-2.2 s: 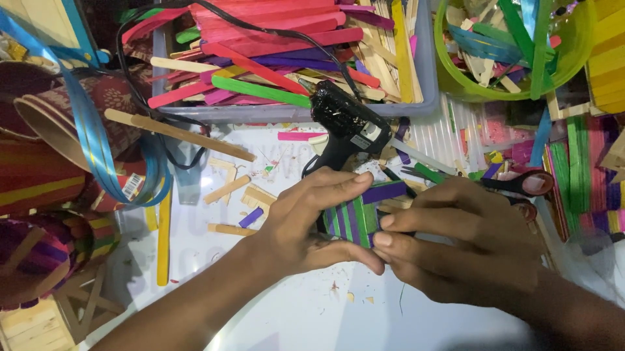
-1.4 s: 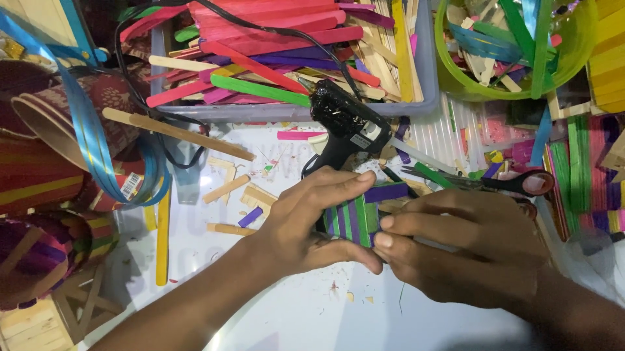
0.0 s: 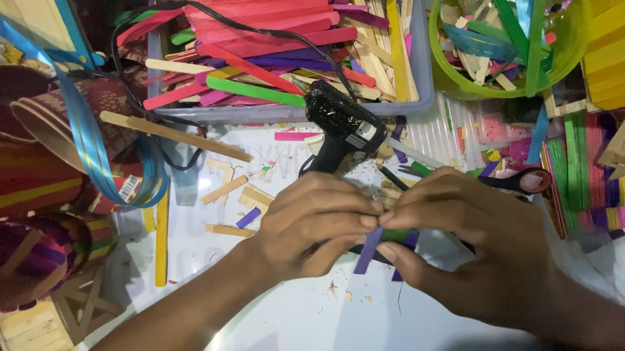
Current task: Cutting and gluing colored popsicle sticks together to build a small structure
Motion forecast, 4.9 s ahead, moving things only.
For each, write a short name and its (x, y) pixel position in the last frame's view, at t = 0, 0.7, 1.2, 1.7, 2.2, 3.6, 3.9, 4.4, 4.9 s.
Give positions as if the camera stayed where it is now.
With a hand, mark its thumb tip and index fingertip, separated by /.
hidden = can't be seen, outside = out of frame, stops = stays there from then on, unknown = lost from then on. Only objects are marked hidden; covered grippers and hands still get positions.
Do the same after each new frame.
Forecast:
purple and green popsicle stick structure: (388, 241) (386, 233) (383, 219) (384, 219) (385, 218) (386, 204) (385, 207) (382, 209) (386, 215)
left hand: (367, 234)/(369, 223) (370, 229)/(364, 222) (371, 234)/(372, 224) (371, 230)/(374, 222) (369, 235)/(372, 224) (358, 223)/(362, 212) (369, 227)/(371, 218) (366, 228)/(370, 221) (354, 218)/(355, 201)
right hand: (380, 249)/(386, 219) (411, 241)/(386, 224) (415, 259)/(388, 227) (418, 261)/(388, 222) (406, 247)/(390, 222) (414, 248)/(437, 225) (393, 230)/(392, 233) (405, 254)/(384, 229) (389, 230)/(405, 220)

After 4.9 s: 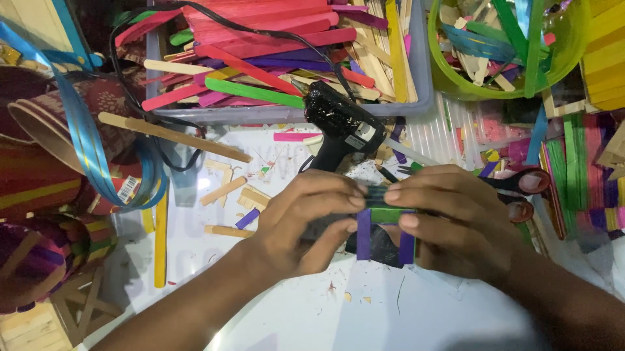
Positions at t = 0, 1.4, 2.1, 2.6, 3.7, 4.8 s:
purple and green popsicle stick structure: (385, 216) (294, 178) (352, 250) (329, 176) (357, 192) (357, 195)
black hot glue gun: (343, 125) (343, 125) (382, 132) (562, 99) (448, 228) (452, 229)
left hand: (353, 219)/(354, 202) (282, 218)/(290, 191) (348, 303)/(364, 279) (324, 204)/(335, 163) (363, 220)/(353, 169) (368, 224)/(354, 170)
right hand: (388, 231)/(404, 222) (376, 210)/(349, 178) (372, 184)/(387, 197) (484, 146)/(480, 104) (429, 219)/(417, 216) (437, 226)/(449, 230)

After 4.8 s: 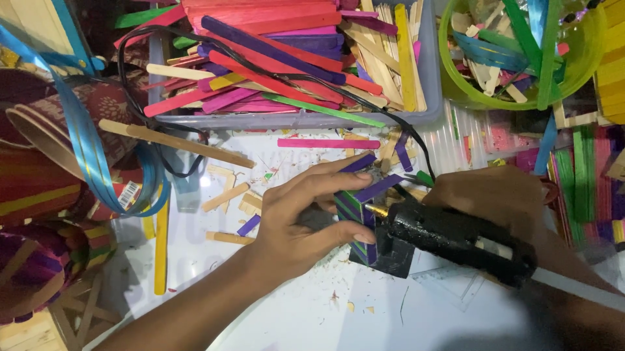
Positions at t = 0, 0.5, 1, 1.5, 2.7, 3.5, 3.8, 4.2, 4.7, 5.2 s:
purple and green popsicle stick structure: (362, 206) (361, 204) (360, 205) (360, 204) (359, 203) (360, 220) (370, 259) (377, 261) (349, 226) (338, 206)
black hot glue gun: (457, 239) (462, 231) (453, 242) (456, 237) (456, 231) (474, 158) (421, 164) (367, 137) (369, 132) (369, 132)
left hand: (374, 236)/(360, 180) (368, 232)/(358, 178) (369, 231)/(359, 177) (368, 228)/(358, 177) (368, 228)/(357, 173) (371, 270)/(343, 196) (375, 315)/(351, 230) (383, 317)/(359, 233) (360, 276)/(322, 200) (336, 237)/(323, 188)
right hand: (441, 233)/(453, 238) (451, 245)/(432, 213) (424, 240)/(418, 213) (435, 229)/(424, 211) (438, 240)/(427, 209) (438, 177)/(455, 149) (410, 188)/(429, 156) (399, 160)/(382, 159) (399, 182)/(383, 170) (368, 245)/(374, 232)

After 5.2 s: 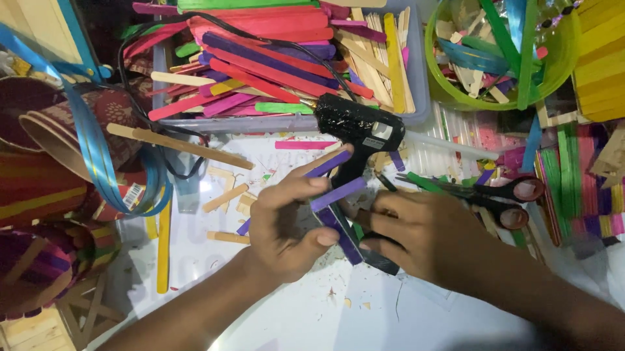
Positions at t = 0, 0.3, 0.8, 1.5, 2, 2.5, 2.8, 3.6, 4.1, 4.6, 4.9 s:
purple and green popsicle stick structure: (332, 202) (341, 205) (360, 217) (362, 231) (362, 230) (361, 230) (360, 229) (361, 224) (365, 226) (367, 219) (368, 222)
short green stick piece: (358, 231) (369, 233) (394, 238) (377, 227) (376, 224) (373, 227) (370, 229) (370, 239) hidden hidden hidden
left hand: (331, 231)/(318, 185) (338, 238)/(334, 189) (364, 239)/(363, 192) (371, 248)/(367, 200) (371, 248)/(368, 200) (364, 241)/(367, 205) (358, 237)/(367, 206) (361, 242)/(371, 212) (369, 250)/(362, 229) (367, 244)/(362, 233) (369, 251)/(365, 240)
right hand: (363, 242)/(369, 230) (376, 251)/(388, 251) (417, 250)/(417, 237) (394, 240)/(398, 228) (394, 230)/(398, 222) (389, 229)/(395, 224) (389, 232)/(396, 229) (382, 245)/(385, 231) (379, 246)/(384, 237) (374, 242)/(378, 240) (376, 253)/(380, 244)

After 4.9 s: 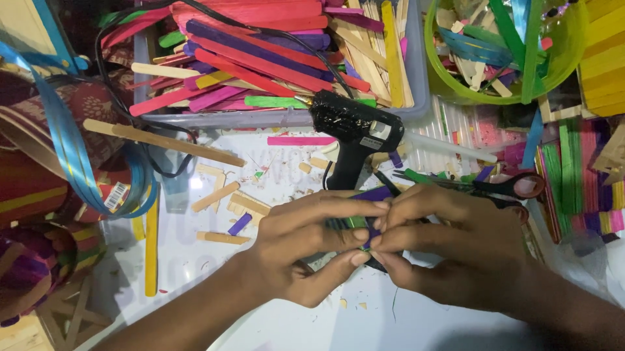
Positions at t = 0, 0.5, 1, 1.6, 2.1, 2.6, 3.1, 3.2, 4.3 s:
short green stick piece: hidden hidden (365, 246) (365, 240) (366, 240) (366, 242) (373, 236) stops
left hand: (365, 253)/(361, 242) (362, 253)/(360, 236) (350, 253)/(348, 240) (348, 245)/(347, 234) (350, 246)/(346, 232) (349, 248)/(347, 233) (340, 238)/(357, 221) (344, 242)/(358, 219) (364, 239)/(361, 206)
right hand: (373, 254)/(377, 246) (378, 255)/(376, 244) (378, 247)/(381, 241) (381, 249)/(384, 234) (380, 250)/(390, 233) (384, 254)/(389, 236) (387, 244)/(402, 226) (385, 244)/(398, 225) (385, 240)/(391, 221)

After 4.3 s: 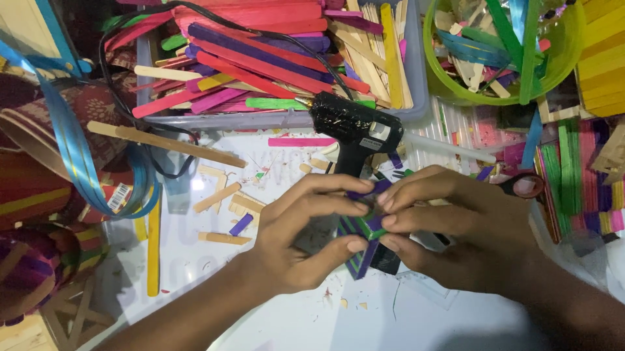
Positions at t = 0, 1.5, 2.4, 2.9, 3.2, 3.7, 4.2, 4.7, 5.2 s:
purple and green popsicle stick structure: (365, 226) (360, 226) (367, 225) (353, 224) (357, 220) (372, 211) (375, 209) (370, 226) (373, 232)
short green stick piece: (376, 234) hidden hidden hidden (371, 241) (380, 240) (384, 235) (373, 253) (377, 252)
left hand: (363, 239)/(360, 206) (348, 230)/(349, 229) (356, 246)/(364, 241) (321, 225)/(346, 225) (363, 259)/(349, 229) (354, 243)/(350, 229) (357, 240)/(356, 232) (340, 247)/(342, 223) (352, 251)/(357, 222)
right hand: (385, 240)/(390, 221) (381, 257)/(390, 216) (407, 231)/(420, 243) (384, 247)/(383, 196) (382, 243)/(378, 220) (384, 251)/(394, 225) (379, 247)/(377, 230) (408, 219)/(407, 184) (400, 213)/(401, 195)

